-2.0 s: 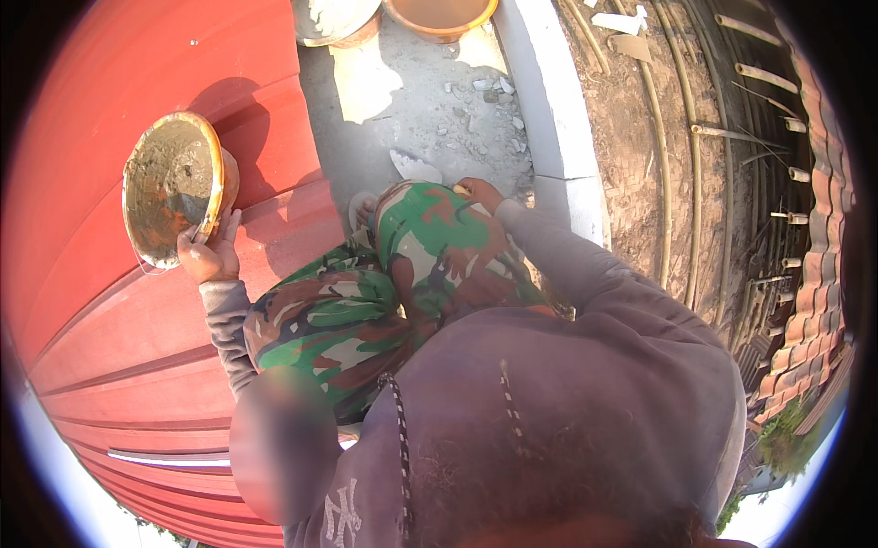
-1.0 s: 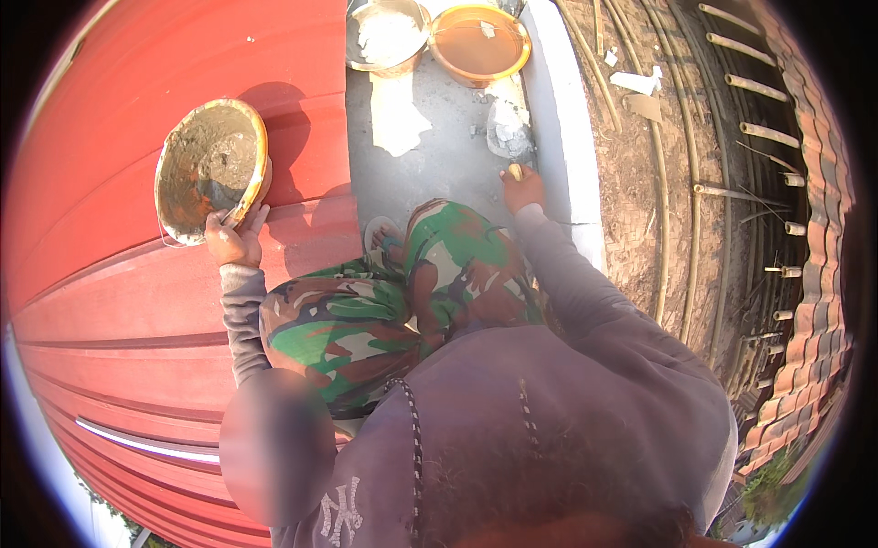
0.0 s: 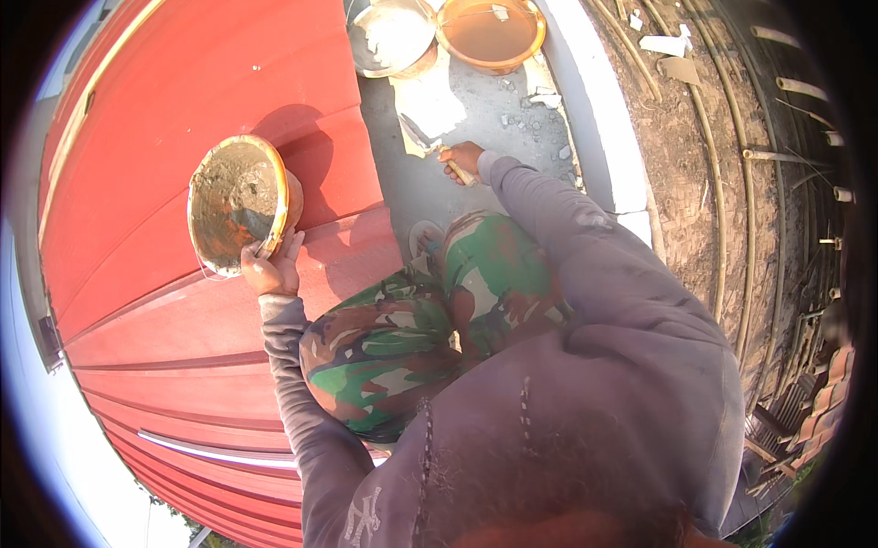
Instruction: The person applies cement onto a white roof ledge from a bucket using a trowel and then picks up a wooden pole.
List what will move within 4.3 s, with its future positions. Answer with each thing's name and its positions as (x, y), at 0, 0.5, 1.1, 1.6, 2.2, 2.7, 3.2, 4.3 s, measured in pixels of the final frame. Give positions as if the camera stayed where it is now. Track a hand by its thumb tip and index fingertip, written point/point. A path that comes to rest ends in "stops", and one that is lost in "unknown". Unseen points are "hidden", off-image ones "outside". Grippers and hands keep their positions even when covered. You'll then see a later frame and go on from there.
metal trowel with wooden handle: (427, 145) (510, 135) (511, 106) (532, 144) (509, 127) (452, 165) (502, 231) (558, 161)
right hand: (438, 153)/(441, 160) (508, 158)/(505, 164) (512, 125)/(503, 135) (525, 160)/(516, 171) (510, 145)/(500, 157) (471, 183)/(475, 198) (537, 282)/(542, 276) (557, 199)/(571, 195)

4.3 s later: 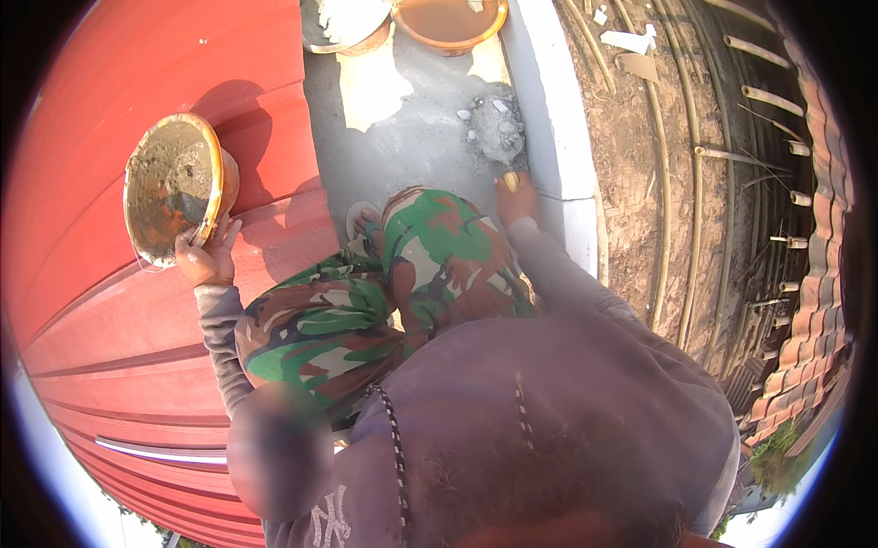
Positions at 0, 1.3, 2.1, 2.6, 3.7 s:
metal trowel with wooden handle: (503, 144) (475, 149) (477, 110) (341, 8) (447, 104)
right hand: (499, 182)/(514, 178) (466, 172)/(478, 171) (477, 149)/(491, 143) (351, 32)/(346, 43) (443, 124)/(441, 134)

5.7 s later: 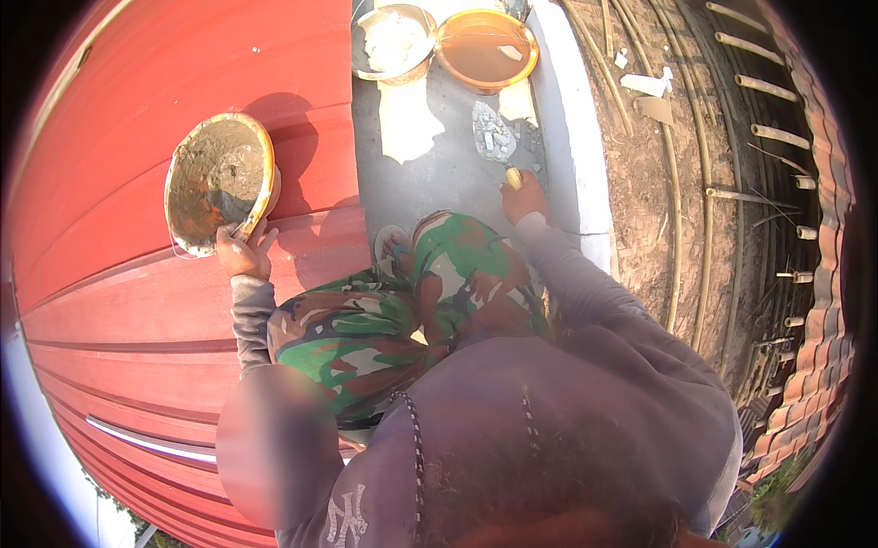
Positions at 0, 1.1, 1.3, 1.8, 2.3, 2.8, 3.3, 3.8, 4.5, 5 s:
metal trowel with wooden handle: (498, 142) (458, 143) (497, 161) (506, 144) (497, 256) (530, 192) (502, 151) (413, 51) (497, 133) (503, 170)
right hand: (503, 185)/(517, 175) (467, 171)/(463, 174) (494, 181)/(488, 186) (500, 164)/(490, 170) (509, 292)/(519, 287) (521, 218)/(532, 218) (507, 185)/(520, 179) (412, 66)/(407, 77) (495, 155)/(485, 165) (500, 193)/(492, 202)

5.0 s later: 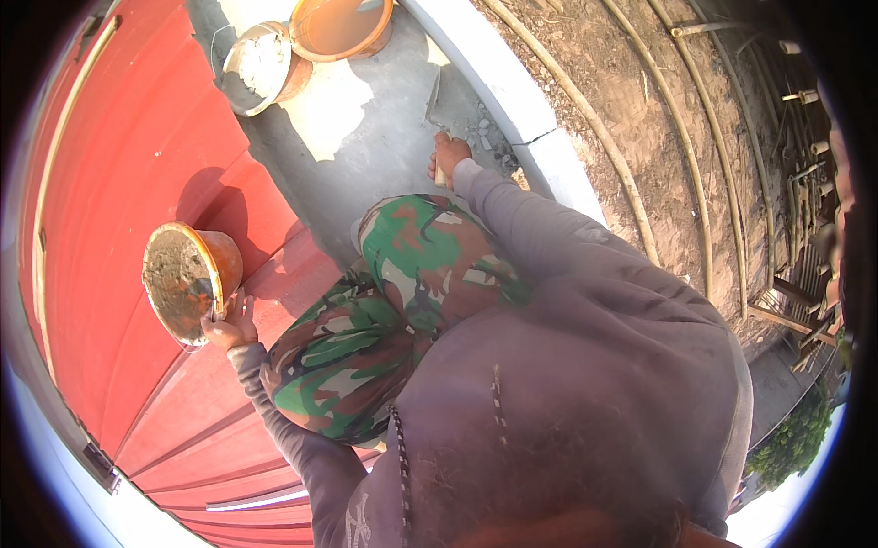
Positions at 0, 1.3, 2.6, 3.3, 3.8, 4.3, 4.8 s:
metal trowel with wooden handle: (432, 114) (472, 121) (400, 116) (522, 223) (495, 152) (454, 104) (251, 91)
left hand: (208, 311)/(223, 294) (211, 309)/(223, 297) (208, 308)/(223, 294) (209, 310)/(223, 291) (211, 311)/(221, 298) (227, 315)/(235, 303) (218, 321)/(249, 317)
right hand: (442, 138)/(439, 149) (480, 158)/(494, 151) (414, 135)/(419, 141) (529, 255)/(537, 243) (494, 183)/(510, 173) (454, 142)/(471, 130) (262, 108)/(276, 110)

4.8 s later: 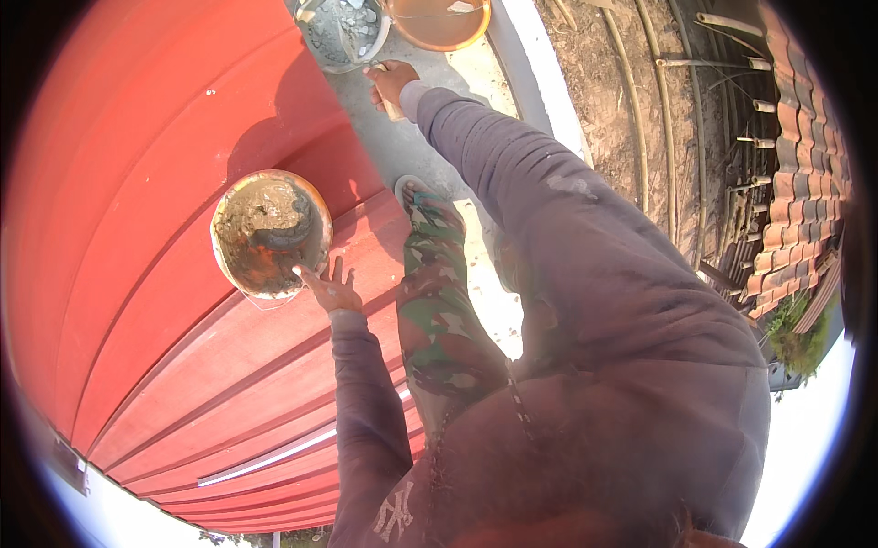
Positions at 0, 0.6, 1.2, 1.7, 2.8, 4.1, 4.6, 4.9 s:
metal trowel with wooden handle: (353, 55) (515, 212) (488, 216) (485, 222) (481, 234) (489, 115) (497, 108) (419, 63)
left hand: (300, 271)/(308, 266) (442, 263)/(451, 270) (424, 234)/(380, 202) (425, 231)/(386, 199) (430, 230)/(393, 204) stops
right hand: (366, 76)/(371, 79) (518, 243)/(524, 237) (484, 224)/(492, 223) (449, 215)/(458, 222) (497, 245)/(498, 244) (490, 130)/(490, 134) (492, 135)/(496, 136) (412, 110)/(424, 98)

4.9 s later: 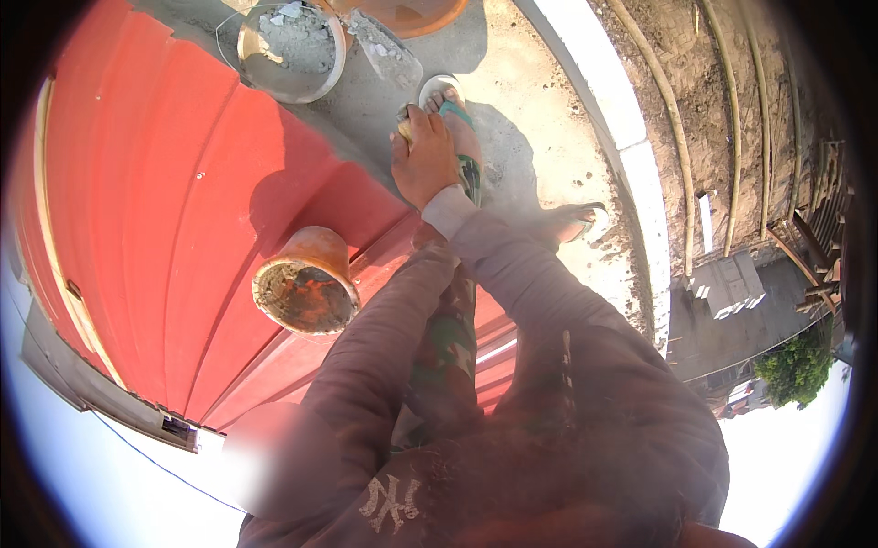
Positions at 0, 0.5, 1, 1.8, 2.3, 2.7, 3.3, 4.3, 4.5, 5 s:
orange bucket of wet cement: (306, 284) (306, 284) (306, 284) (306, 284) (306, 284) (304, 289) (278, 283) (781, 445) (756, 428) (714, 418)
metal trowel with wooden handle: (394, 67) (503, 128) (566, 123) (404, 60) outside outside (589, 120) (747, 496) (722, 510) (670, 517)
left hand: (469, 238)/(431, 215) (471, 241)/(431, 220) (470, 240)/(427, 216) (433, 252)/(428, 245) (347, 334)/(373, 310) (344, 316)/(353, 303) (308, 309)/(307, 304) unknown
right hand: (405, 135)/(418, 110) (522, 157)/(527, 158) (571, 149)/(578, 149) (430, 105)/(441, 74) (431, 11)/(447, 13) (456, 14)/(469, 15) (592, 191)/(589, 178) (697, 516)/(703, 494) (649, 523)/(656, 499) (609, 521)/(610, 499)

